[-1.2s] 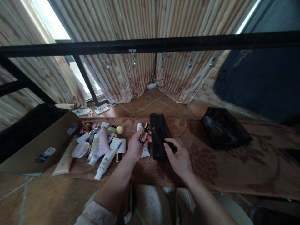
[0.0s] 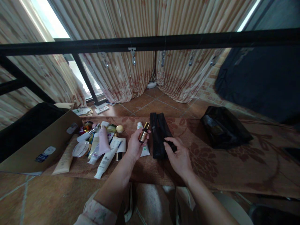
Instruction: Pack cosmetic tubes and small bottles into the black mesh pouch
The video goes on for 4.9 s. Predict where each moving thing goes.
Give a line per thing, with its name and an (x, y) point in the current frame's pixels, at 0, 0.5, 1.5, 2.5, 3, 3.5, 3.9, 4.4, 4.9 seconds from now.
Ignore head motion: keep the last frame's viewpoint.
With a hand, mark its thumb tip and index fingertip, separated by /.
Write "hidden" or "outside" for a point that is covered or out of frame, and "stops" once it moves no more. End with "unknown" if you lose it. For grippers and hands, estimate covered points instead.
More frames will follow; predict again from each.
left hand: (142, 127)/(149, 132) (142, 128)/(149, 133) (150, 132)/(149, 132) stops

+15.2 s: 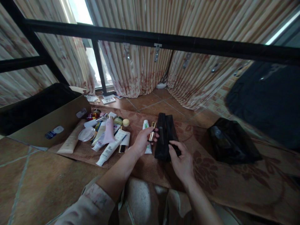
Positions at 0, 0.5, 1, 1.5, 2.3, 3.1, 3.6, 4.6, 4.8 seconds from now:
small brown and gold bottle: (152, 132) (152, 131) (152, 129) (153, 128) (155, 127) (155, 127) (154, 127) (156, 126) (160, 130)
left hand: (154, 127)/(158, 131) (153, 127)/(157, 129) (153, 130)/(154, 128) (155, 129)/(154, 126) (159, 133)/(156, 125) (160, 132)/(157, 127) (160, 132)/(158, 127) (160, 131)/(158, 124) (164, 135)/(163, 128)

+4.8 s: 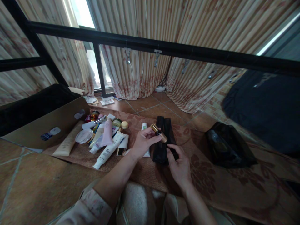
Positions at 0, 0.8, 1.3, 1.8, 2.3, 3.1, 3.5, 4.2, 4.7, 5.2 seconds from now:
small brown and gold bottle: (159, 133) (153, 138) hidden hidden hidden hidden hidden hidden hidden hidden
small jar with yellow lid: hidden hidden hidden (132, 157) (134, 158) (147, 134) (146, 137) (149, 138) (150, 135) (152, 134)
left hand: (163, 139)/(162, 131) (157, 142)/(156, 140) (157, 137)/(159, 132) (140, 148)/(149, 143) (130, 165)/(141, 160) (146, 125)/(148, 130) (144, 128)/(151, 131) (149, 139)/(150, 128) (153, 143)/(153, 126) (158, 143)/(156, 126)

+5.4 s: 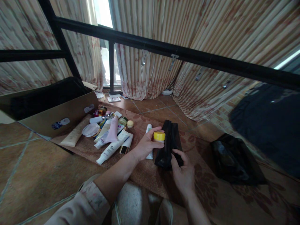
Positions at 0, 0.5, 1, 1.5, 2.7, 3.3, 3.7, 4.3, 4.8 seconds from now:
left hand: (165, 147)/(163, 129) (165, 147)/(164, 130) (165, 147)/(163, 130) (165, 146)/(163, 131) (166, 143)/(161, 132) (164, 141)/(159, 130) (162, 146)/(160, 130) stops

